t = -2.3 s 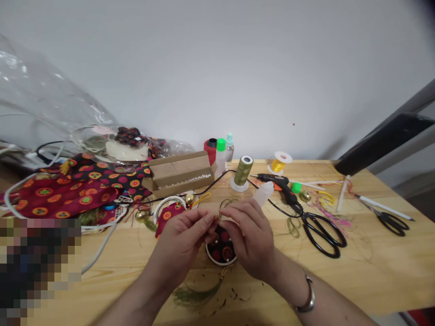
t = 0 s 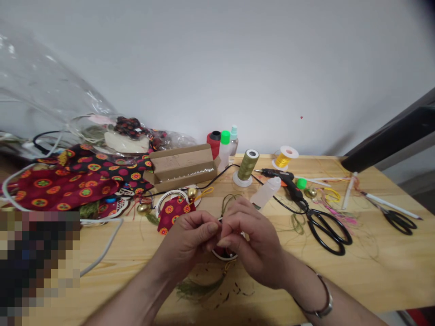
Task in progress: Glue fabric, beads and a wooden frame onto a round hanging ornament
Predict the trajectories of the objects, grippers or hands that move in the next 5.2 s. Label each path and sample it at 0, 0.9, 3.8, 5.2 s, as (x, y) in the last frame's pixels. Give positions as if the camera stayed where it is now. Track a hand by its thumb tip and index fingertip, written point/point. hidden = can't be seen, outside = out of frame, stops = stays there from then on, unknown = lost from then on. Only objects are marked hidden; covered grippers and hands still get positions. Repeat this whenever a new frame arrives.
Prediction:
left hand: (221, 223)/(217, 232) (199, 204)/(197, 189) (191, 247)/(206, 219) (189, 243)/(205, 217)
right hand: (222, 238)/(226, 252) (322, 262)/(330, 278) (257, 241)/(252, 256) (231, 241)/(231, 260)

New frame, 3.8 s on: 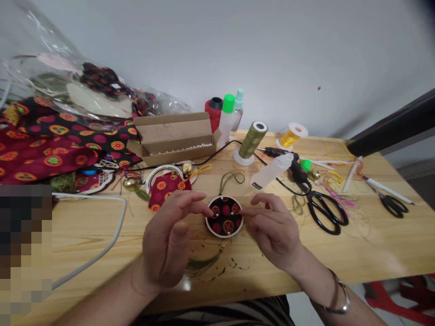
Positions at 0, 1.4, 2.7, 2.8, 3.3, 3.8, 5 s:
right hand: (256, 220)/(251, 234) (229, 220)/(228, 239) (232, 225)/(225, 240) (233, 224)/(228, 241) stops

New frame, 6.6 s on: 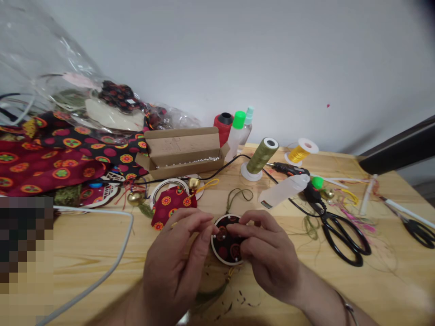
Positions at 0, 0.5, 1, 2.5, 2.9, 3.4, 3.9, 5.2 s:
left hand: (206, 235)/(213, 220) (208, 228)/(213, 212) (207, 231)/(213, 213) (208, 230)/(218, 217) (211, 229)/(220, 217) (209, 226)/(214, 209) (207, 226)/(212, 210) (208, 225)/(207, 207)
right hand: (249, 243)/(244, 262) (243, 247)/(238, 268) (242, 247)/(237, 267) (250, 244)/(240, 261) (271, 240)/(269, 241) (262, 241)/(237, 226) (255, 236)/(231, 227) (284, 231)/(267, 227)

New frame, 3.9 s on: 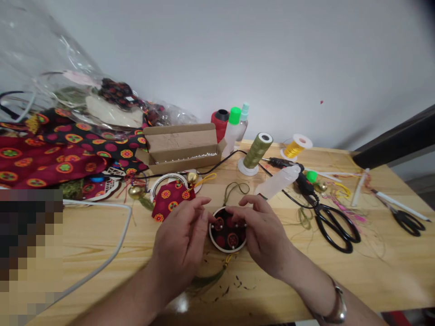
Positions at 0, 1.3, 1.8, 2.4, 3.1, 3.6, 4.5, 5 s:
small red patterned fabric piece: (171, 199) (171, 199) (171, 199) (171, 199) (171, 199) (171, 199) (183, 200) (212, 224)
left hand: (205, 215)/(209, 201) (205, 214)/(204, 198) (207, 214)/(206, 198) (208, 216)/(209, 203) (212, 219)/(219, 211) (215, 222)/(220, 224) (173, 187)/(173, 186) (209, 204)/(210, 204)
right hand: (250, 225)/(227, 216) (276, 219)/(260, 216) (255, 252)/(257, 232) (247, 243)/(256, 262) (236, 234)/(244, 243) (257, 262)/(247, 265) (247, 248)/(243, 255) (225, 232)/(223, 188)

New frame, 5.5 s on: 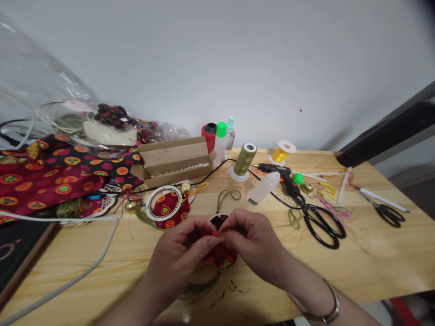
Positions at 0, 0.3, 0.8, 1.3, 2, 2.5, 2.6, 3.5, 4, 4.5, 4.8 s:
round black fabric ornament with green tassel: (220, 225) (220, 225) (220, 225) (220, 225) (220, 225) (220, 225) (220, 225) (220, 225) (220, 225) (223, 241) (225, 239)
small red patterned fabric piece: (222, 250) (220, 247) (217, 244) (214, 233) (214, 231) (190, 206) (176, 208) (146, 222) stops
left hand: (218, 236)/(216, 235) (219, 241)/(219, 234) (210, 229)/(214, 228) (199, 226)/(208, 223) (192, 228)/(201, 228) (174, 214)/(180, 210) (162, 209)/(174, 202) (204, 232)/(207, 205) (202, 226)/(205, 202) (192, 206)/(203, 203) (199, 210)/(203, 203)
right hand: (219, 236)/(220, 238) (215, 235)/(233, 239) (221, 234)/(224, 229) (227, 226)/(235, 227) (233, 222)/(235, 227) (262, 206)/(250, 213) (270, 199)/(257, 200) (233, 265)/(244, 212) (237, 258)/(238, 213) (235, 254)/(235, 215) (236, 253)/(240, 213)

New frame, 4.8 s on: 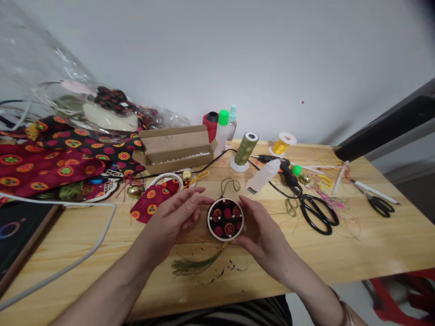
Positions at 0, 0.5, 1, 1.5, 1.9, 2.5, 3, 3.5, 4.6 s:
round black fabric ornament with green tassel: (226, 220) (225, 220) (224, 222) (222, 221) (224, 227) (226, 241) (226, 258) (220, 280) (209, 281)
left hand: (201, 194)/(204, 189) (214, 209)/(207, 188) (212, 206)/(206, 191) (208, 205)/(205, 191) (211, 209)/(208, 192) (212, 216)/(213, 191) (214, 224)/(218, 195) (218, 232)/(226, 202) (215, 221)/(221, 197)
right hand: (234, 236)/(239, 198) (235, 236)/(241, 197) (234, 241)/(242, 197) (244, 231)/(240, 197) (244, 217)/(240, 200) (244, 213)/(233, 216) (229, 232)/(221, 216) (226, 246)/(211, 238) (233, 256)/(218, 256)

